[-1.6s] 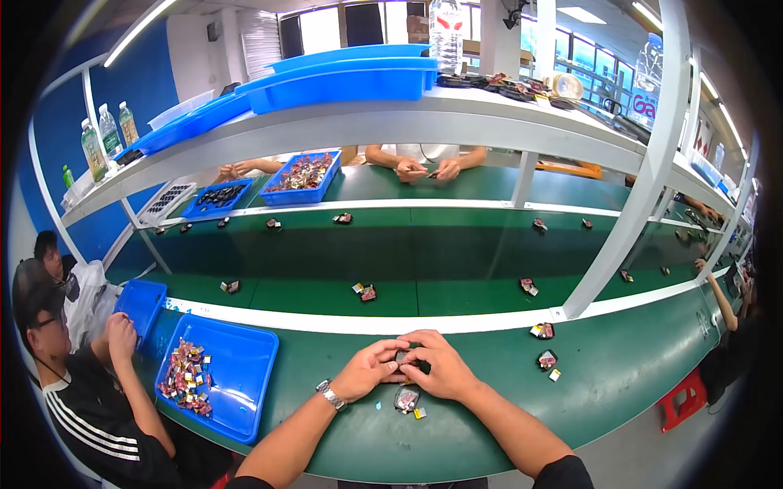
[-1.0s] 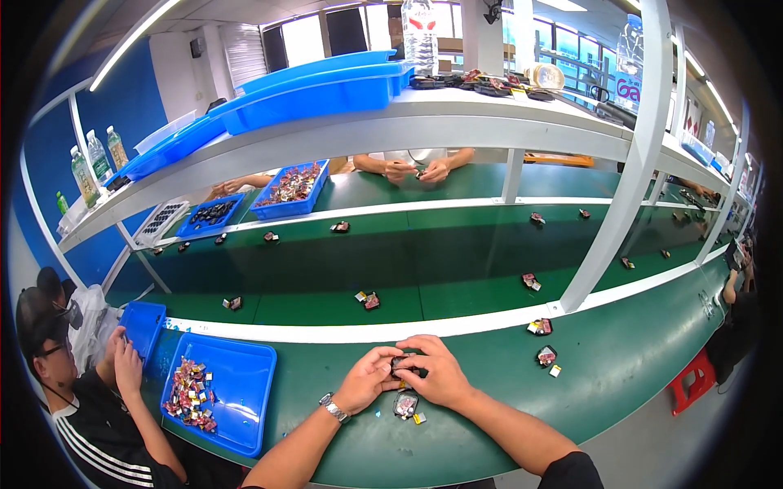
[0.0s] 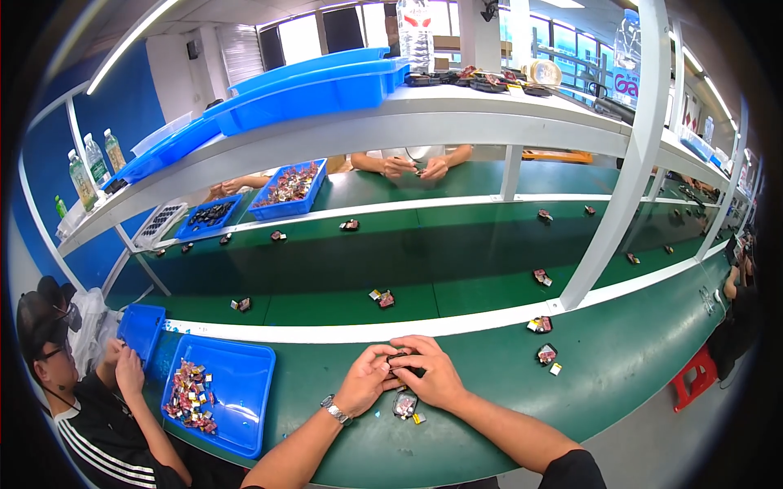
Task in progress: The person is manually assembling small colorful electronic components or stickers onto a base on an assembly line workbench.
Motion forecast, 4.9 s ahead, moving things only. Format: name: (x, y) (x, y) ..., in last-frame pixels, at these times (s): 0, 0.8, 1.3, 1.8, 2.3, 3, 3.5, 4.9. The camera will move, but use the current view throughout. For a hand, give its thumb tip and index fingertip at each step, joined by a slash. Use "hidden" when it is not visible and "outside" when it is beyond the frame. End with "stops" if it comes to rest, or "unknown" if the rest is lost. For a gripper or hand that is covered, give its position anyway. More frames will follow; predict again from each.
black casing with red circuit board: (399, 363) (406, 363) (399, 356) (392, 358) (392, 360) (395, 358) (478, 284) (535, 278)
black casing with red circuit board: (385, 300) (385, 300) (385, 300) (385, 300) (385, 300) (385, 300) (385, 300) (386, 369)
right hand: (397, 370)/(392, 362) (399, 373)/(393, 362) (398, 369)/(393, 357) (400, 369)/(394, 359) (402, 367)/(397, 358) (394, 369)/(393, 357) (471, 290)/(481, 278) (408, 381)/(408, 370)

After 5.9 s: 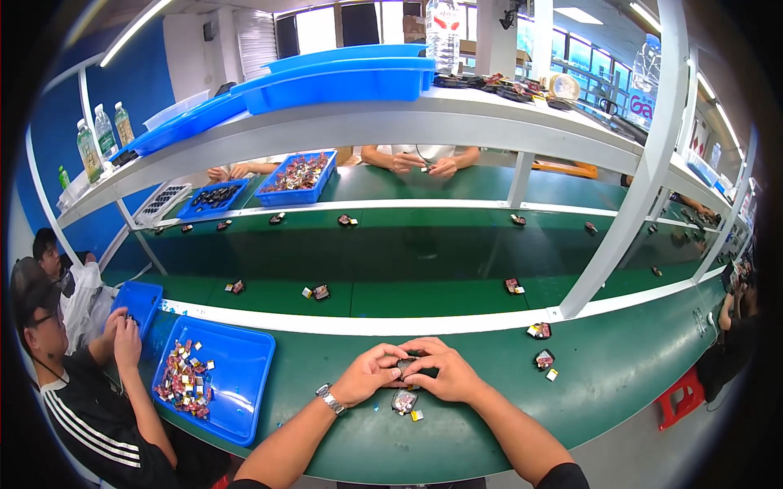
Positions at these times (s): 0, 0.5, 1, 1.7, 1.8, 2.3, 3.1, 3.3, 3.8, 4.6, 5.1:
black casing with red circuit board: (407, 367) (412, 362) (413, 361) (413, 361) (411, 361) (408, 359) (404, 357) (404, 358) (410, 331) (448, 290) (448, 290)
black casing with red circuit board: (321, 292) (321, 292) (321, 292) (321, 292) (321, 292) (321, 292) (321, 292) (321, 292) (321, 292) (390, 293) (386, 331)
left hand: (397, 372)/(406, 355) (392, 364)/(402, 353) (393, 362)/(401, 352) (390, 362)/(399, 351) (390, 362)/(397, 350) (391, 359)/(399, 347) (393, 359)/(399, 348) (394, 360)/(400, 348) (381, 350)/(383, 328) (376, 342)/(377, 330) (359, 331)/(364, 325)
right hand: (410, 379)/(407, 372) (405, 373)/(403, 365) (403, 372)/(399, 363) (405, 371)/(399, 362) (401, 373)/(395, 363) (408, 363)/(406, 354) (406, 365)/(402, 358) (406, 365)/(403, 358) (405, 335)/(407, 317) (398, 304)/(412, 282) (399, 338)/(407, 303)

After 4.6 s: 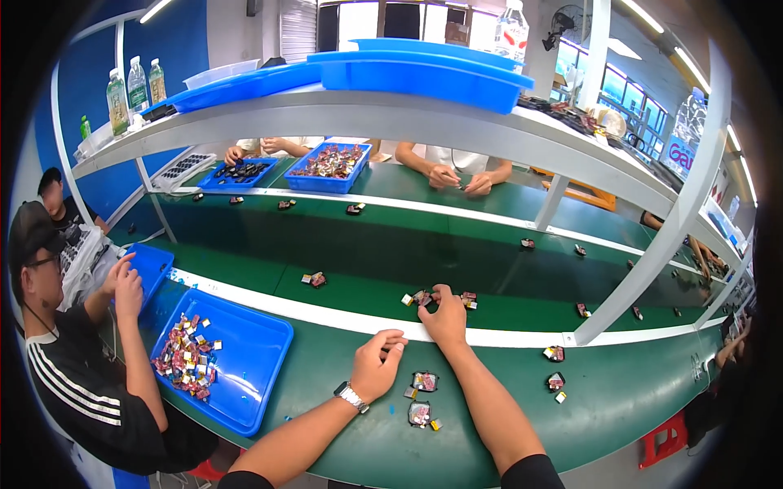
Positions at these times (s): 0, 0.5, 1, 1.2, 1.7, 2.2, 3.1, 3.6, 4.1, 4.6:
black casing with red circuit board: (423, 298) (427, 342) (438, 369) (451, 369) (466, 368) (469, 373) (468, 374) (471, 371) stops
left hand: (399, 345)/(401, 333) (382, 332)/(387, 326) (407, 354)/(420, 345) (410, 357)/(421, 350) (415, 368)/(425, 353) (415, 368)/(423, 353) (412, 367)/(416, 364) (411, 365)/(415, 362) stops
right hand: (421, 309)/(437, 289) (421, 343)/(434, 310) (427, 378)/(423, 355) (428, 376)/(429, 363) (428, 375)/(430, 368) (427, 377)/(426, 373) (424, 378)/(421, 371) stops

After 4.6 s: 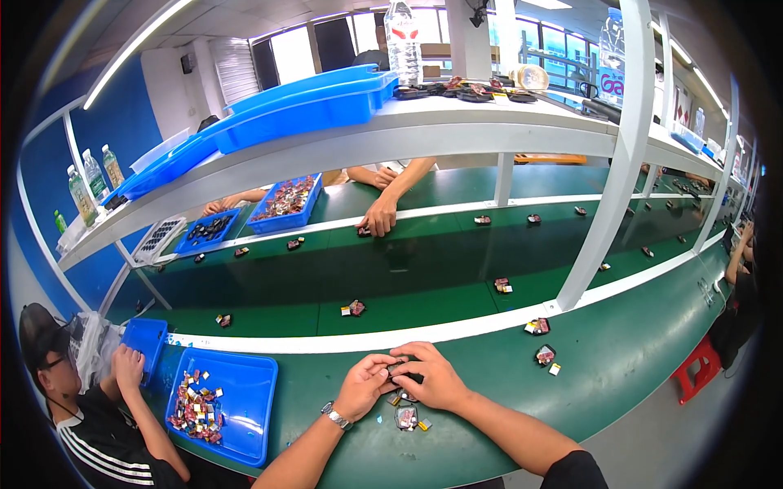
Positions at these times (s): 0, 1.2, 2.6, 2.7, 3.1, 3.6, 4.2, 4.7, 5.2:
black casing with red circuit board: (398, 370) (399, 368) (390, 367) (391, 366) (392, 365) (396, 363) (446, 288) (499, 284) (499, 284)
black casing with red circuit board: (356, 308) (356, 308) (356, 308) (356, 308) (356, 308) (356, 308) (356, 308) (380, 333) (318, 380)
left hand: (386, 370)/(393, 362) (383, 371)/(388, 361) (386, 368)/(390, 357) (385, 369)/(390, 358) (384, 368)/(390, 356) (380, 367)/(385, 355) (377, 365)/(381, 352) (368, 358)/(377, 353) (388, 368)/(401, 356)
right hand: (398, 380)/(395, 373) (395, 380)/(389, 371) (400, 376)/(394, 368) (400, 376)/(394, 368) (398, 374)/(394, 366) (392, 377)/(390, 364) (439, 298)/(451, 274) (413, 337)/(419, 306) (413, 377)/(399, 353)

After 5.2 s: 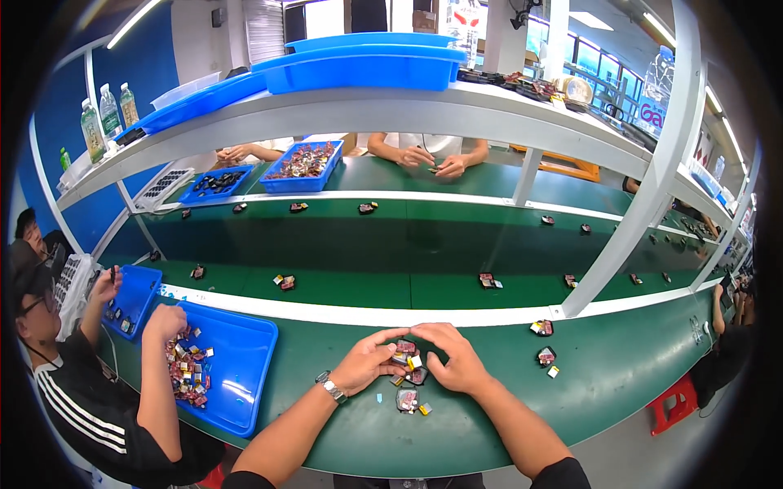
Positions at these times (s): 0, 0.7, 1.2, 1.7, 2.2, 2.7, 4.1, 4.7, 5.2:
black casing with red circuit board: (405, 351) (424, 347) (426, 347) (436, 347) (440, 348) (436, 350) (437, 352) (425, 346) (414, 346)
left hand: (395, 347)/(408, 337) (397, 353)/(403, 339) (400, 360)/(406, 339) (398, 355)/(405, 342) (395, 352)/(401, 341) (392, 353)/(400, 343) (384, 351)/(386, 337) (381, 354)/(386, 339) (392, 348)/(401, 338)
right hand: (421, 360)/(412, 334) (416, 361)/(416, 353) (411, 360)/(410, 353) (408, 361)/(408, 353) (407, 361)/(407, 352) (405, 363)/(402, 353) (401, 360)/(397, 355) (394, 363)/(389, 352) (411, 358)/(409, 349)

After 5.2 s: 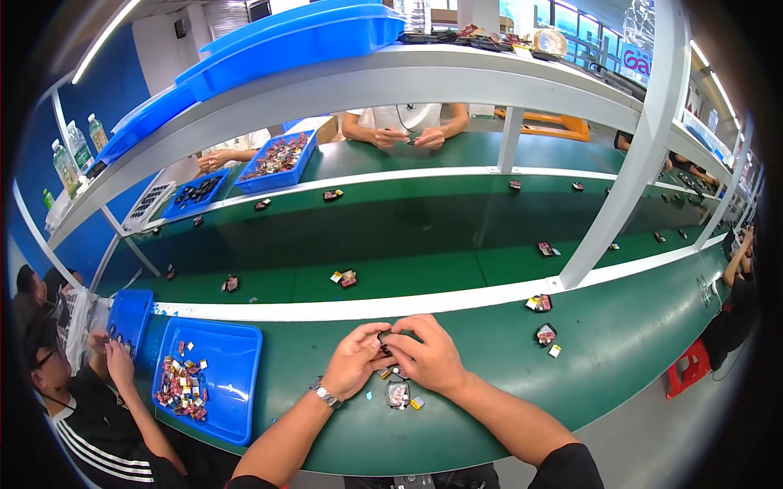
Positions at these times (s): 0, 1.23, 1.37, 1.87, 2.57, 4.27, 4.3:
black casing with red circuit board: (387, 342) (377, 340) (375, 339) (408, 267) (421, 269) stops
black casing with red circuit board: (347, 279) (347, 279) (347, 279) (347, 279) (368, 315) (369, 342) (371, 342)
left hand: (378, 340)/(387, 328) (382, 340)/(390, 326) (383, 338)/(390, 324) (364, 324)/(364, 305) (355, 317)/(366, 314) (383, 348)/(390, 327) (383, 348)/(390, 327)
right hand: (396, 349)/(392, 340) (396, 344)/(392, 337) (395, 342)/(392, 332) (418, 275)/(426, 255) (401, 316)/(408, 288) (401, 347)/(393, 337) (400, 347)/(393, 336)

